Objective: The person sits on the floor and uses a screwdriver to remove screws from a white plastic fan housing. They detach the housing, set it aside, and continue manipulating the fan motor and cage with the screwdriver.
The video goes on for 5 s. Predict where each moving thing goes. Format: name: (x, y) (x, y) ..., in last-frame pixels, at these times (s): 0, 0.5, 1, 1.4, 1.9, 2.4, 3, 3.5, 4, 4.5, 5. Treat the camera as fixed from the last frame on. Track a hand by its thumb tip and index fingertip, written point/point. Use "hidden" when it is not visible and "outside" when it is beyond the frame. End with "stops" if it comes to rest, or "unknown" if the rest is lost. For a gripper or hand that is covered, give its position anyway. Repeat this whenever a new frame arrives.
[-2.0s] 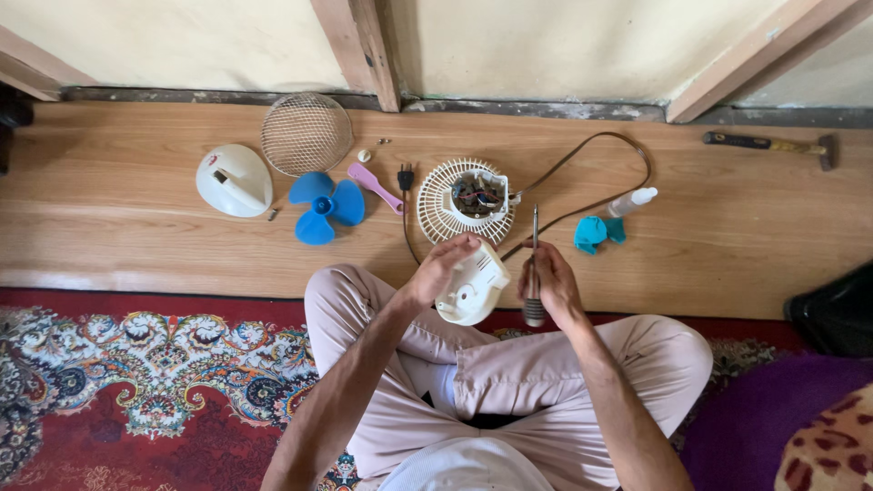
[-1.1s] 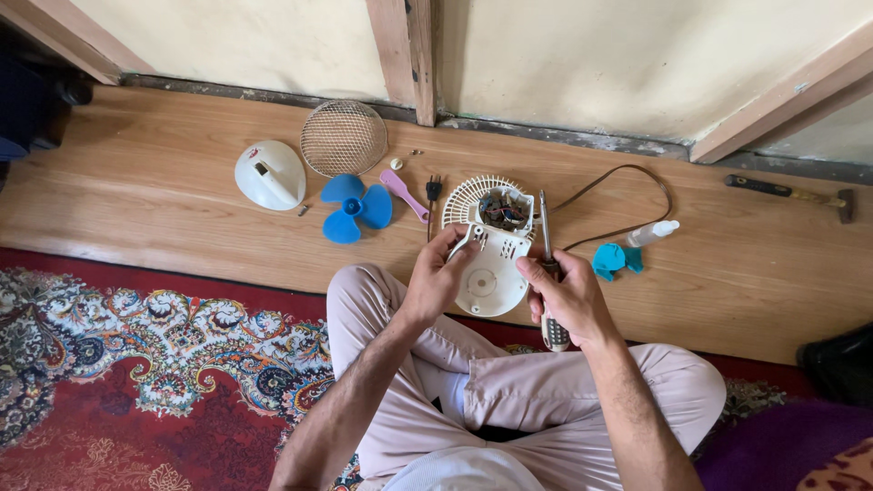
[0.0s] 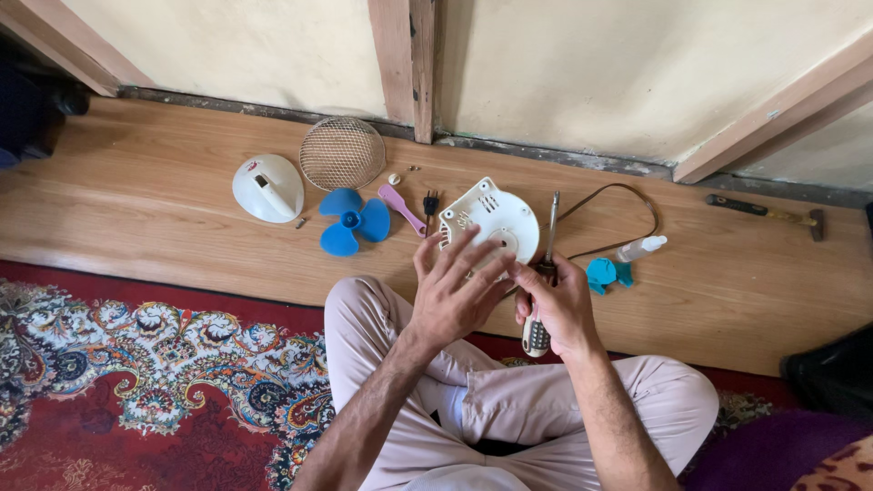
white plastic fan motor housing: (492, 226) (459, 224) (455, 223) (447, 215) (453, 213) (449, 216) (437, 205) (435, 208) (436, 208) (443, 205) (444, 209)
screwdriver with patterned grip: (543, 280) (507, 311) (485, 301) (500, 293) (498, 300) (502, 287) (491, 272) (486, 289) (479, 291) (487, 278) (487, 280)
left hand: (509, 282)/(509, 254) (425, 222)/(432, 205) (423, 225)/(434, 209) (428, 228)/(432, 206) (436, 229)/(438, 206) (450, 226)/(444, 205) (440, 221)/(433, 199) (436, 221)/(432, 199) (432, 222)/(430, 200) (451, 234)/(446, 210) (454, 243)/(447, 219)
right hand: (514, 268)/(516, 269) (498, 287)/(484, 256) (469, 277)/(457, 243) (492, 259)/(457, 239) (491, 271)/(465, 243) (480, 275)/(474, 235) (469, 261)/(469, 234) (475, 253)/(458, 256) (465, 260)/(449, 260) (463, 258)/(474, 264) (466, 261)/(469, 261)

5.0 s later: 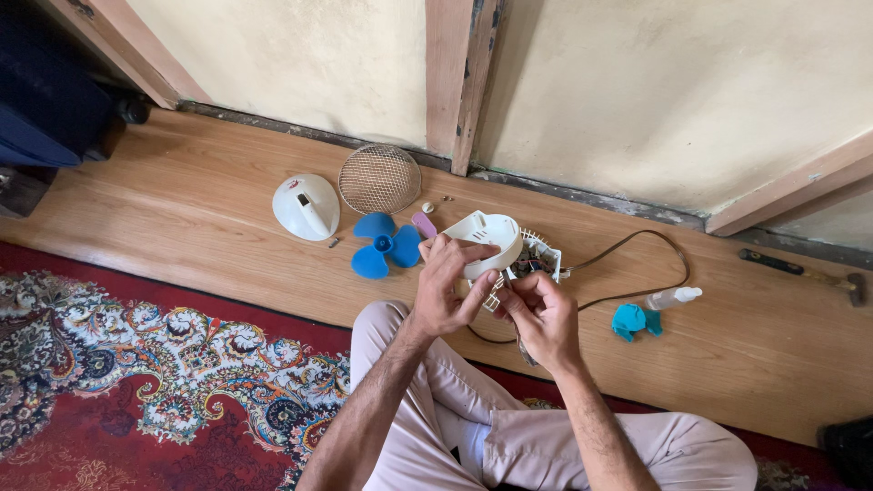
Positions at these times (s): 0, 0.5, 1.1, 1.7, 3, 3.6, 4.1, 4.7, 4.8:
white plastic fan motor housing: (488, 241) (505, 254) (530, 268) (538, 271) (545, 275) (513, 282) (530, 321) (556, 282) (553, 281)
screwdriver with patterned grip: (522, 314) (533, 326) (550, 334) (545, 353) (566, 367) (560, 373) (602, 361) (583, 356) (580, 355)
left hand: (495, 275)/(491, 251) (515, 295)/(511, 269) (549, 311)/(545, 284) (554, 311)/(551, 284) (508, 296)/(489, 259) (485, 263)/(530, 253) (513, 286)/(547, 298) (508, 279)/(534, 275) (508, 282)/(527, 285)
right hand: (503, 293)/(505, 293) (518, 299)/(518, 300) (549, 312)/(541, 300) (567, 310)/(552, 301) (573, 302)/(561, 318) (550, 301)/(545, 305) (553, 306)/(553, 311) (572, 289)/(574, 296) (570, 287)/(571, 295)

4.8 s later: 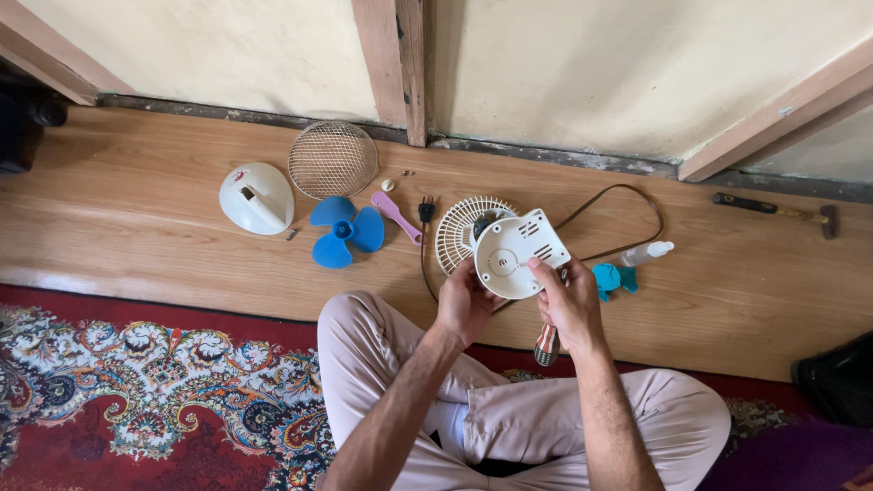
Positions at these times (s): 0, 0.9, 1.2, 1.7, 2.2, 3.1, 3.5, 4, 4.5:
white plastic fan motor housing: (518, 255) (461, 193) (454, 191) (447, 194) (451, 215) (482, 252) (502, 295) (477, 303) (481, 303)
screwdriver with patterned grip: (550, 330) (492, 248) (486, 238) (486, 241) (497, 261) (527, 330) (527, 361) (539, 355) (546, 353)
left hand: (474, 259)/(494, 261) (404, 195)/(409, 189) (402, 192)/(407, 183) (415, 166)/(431, 171) (430, 177)/(451, 180) (446, 222)/(464, 214) (420, 242)/(450, 226) (438, 247)/(466, 233) (438, 250)/(472, 237)
right hand: (534, 261)/(537, 268) (472, 197)/(479, 206) (465, 193)/(469, 196) (461, 197)/(463, 194) (468, 214)/(469, 219) (507, 262)/(507, 279) (527, 292)/(521, 310) (493, 300)/(491, 303) (495, 300)/(502, 305)

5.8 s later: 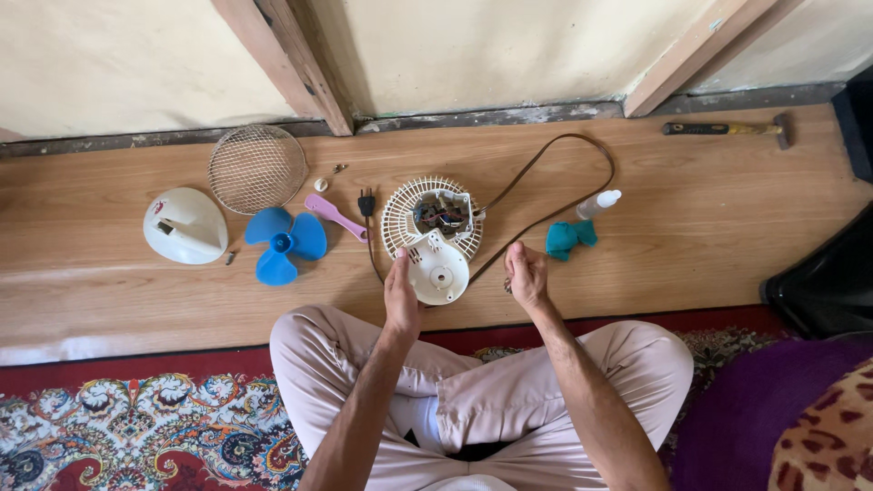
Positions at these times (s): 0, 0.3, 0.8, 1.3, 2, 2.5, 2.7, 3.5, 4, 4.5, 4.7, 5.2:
white plastic fan motor housing: (435, 269) (426, 259) (389, 240) (390, 246) (433, 223) (466, 204) (472, 203) (435, 228) (445, 232) (452, 226) (453, 226) (463, 229)
screwdriver with patterned grip: (510, 282) (513, 276) (515, 270) (491, 261) (504, 260) (501, 255) (509, 254) (518, 233) (524, 242) (526, 219) (524, 219) (519, 236)
left hand: (399, 254)/(418, 246) (393, 246)/(411, 238) (357, 231)/(378, 219) (359, 235)/(375, 228) (391, 205)/(419, 193) (428, 190)/(454, 178) (436, 192)/(459, 181) (431, 192)/(475, 200) (455, 188)/(477, 201) (461, 179)/(467, 197) (459, 185)/(469, 196) (471, 186)/(482, 200)
right hand: (518, 246)/(515, 273) (529, 241)/(524, 270) (504, 247)/(505, 265) (477, 255)/(484, 266) (478, 238)/(467, 208) (479, 231)/(459, 192) (486, 230)/(465, 193) (503, 232)/(486, 209) (508, 229)/(489, 220) (500, 215)/(493, 206) (498, 213)/(496, 203) (498, 207)/(496, 228)

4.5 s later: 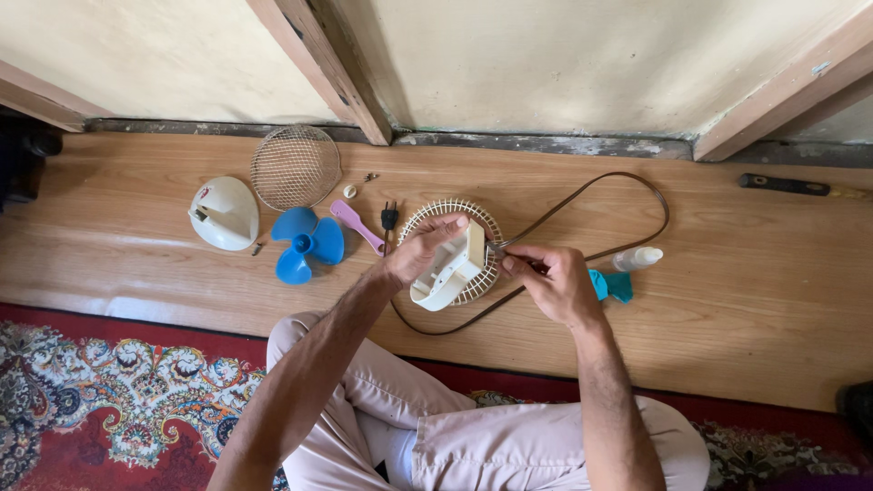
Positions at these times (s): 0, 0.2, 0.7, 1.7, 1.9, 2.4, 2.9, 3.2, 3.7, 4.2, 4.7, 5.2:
white plastic fan motor housing: (452, 269) (452, 269) (463, 274) (472, 279) (470, 281) (474, 283) (471, 285) (475, 286) (457, 272) (422, 267) (359, 230) (318, 215)
screwdriver with patterned grip: (535, 273) (533, 272) (527, 288) (533, 277) (536, 271) (538, 271) (539, 272) (540, 269) (547, 286) (489, 316) (448, 273) (395, 183)
left hand: (467, 220)/(474, 238) (463, 226)/(475, 239) (477, 229)/(489, 244) (482, 234)/(494, 251) (483, 238)/(491, 255) (485, 241)/(499, 249) (490, 247)/(500, 250) (493, 247)/(501, 253) (447, 233)/(463, 242) (391, 233)/(422, 235) (330, 211)/(341, 215) (285, 208)/(301, 207)
right hand: (505, 264)/(501, 252) (505, 261)/(505, 249) (509, 252)/(504, 274) (504, 256)/(490, 245) (503, 259)/(498, 248) (508, 264)/(504, 253) (504, 267)/(502, 255) (503, 264)/(514, 261) (503, 253)/(510, 254) (494, 253)/(488, 263) (401, 216)/(408, 229) (364, 182)/(366, 175)

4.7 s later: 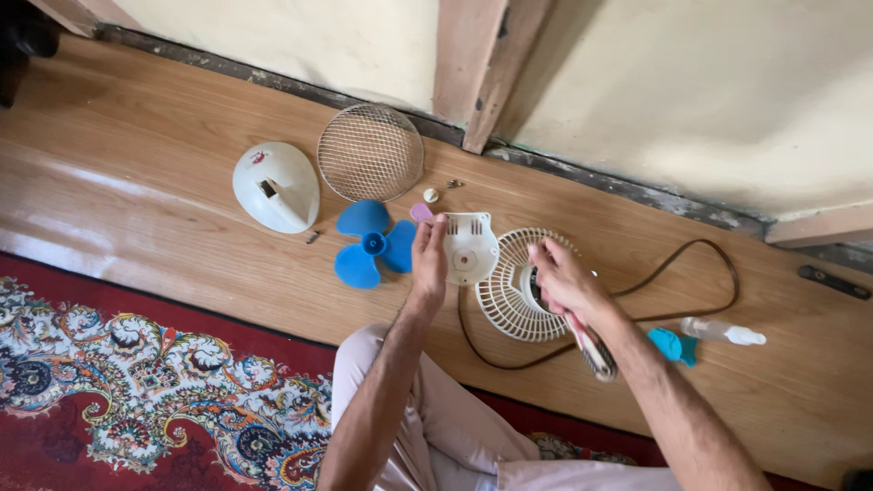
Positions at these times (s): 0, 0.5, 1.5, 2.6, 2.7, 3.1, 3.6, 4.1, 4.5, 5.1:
white plastic fan motor housing: (468, 248) (414, 217) (423, 215) (429, 213) (427, 212) (423, 214) (424, 219) (437, 227) stops
screwdriver with patterned grip: (578, 325) (503, 201) (499, 197) (485, 183) (478, 186) (442, 192) (440, 191) (458, 206) (466, 207) (481, 210)
left hand: (440, 219)/(448, 225) (377, 199)/(390, 201) (389, 197)/(402, 202) (392, 197)/(409, 199) (392, 197)/(409, 198) (392, 194)/(408, 191) (395, 190)/(406, 186) (408, 195)/(420, 193) (410, 193)/(424, 194) (422, 196)/(425, 195)
right hand: (531, 249)/(531, 264) (464, 188)/(465, 180) (458, 181)/(458, 172) (447, 170)/(449, 163) (440, 177)/(441, 171) (409, 193)/(407, 183) (408, 191)/(407, 186) (410, 194)/(414, 187) (417, 197)/(422, 189) (429, 203)/(438, 195)

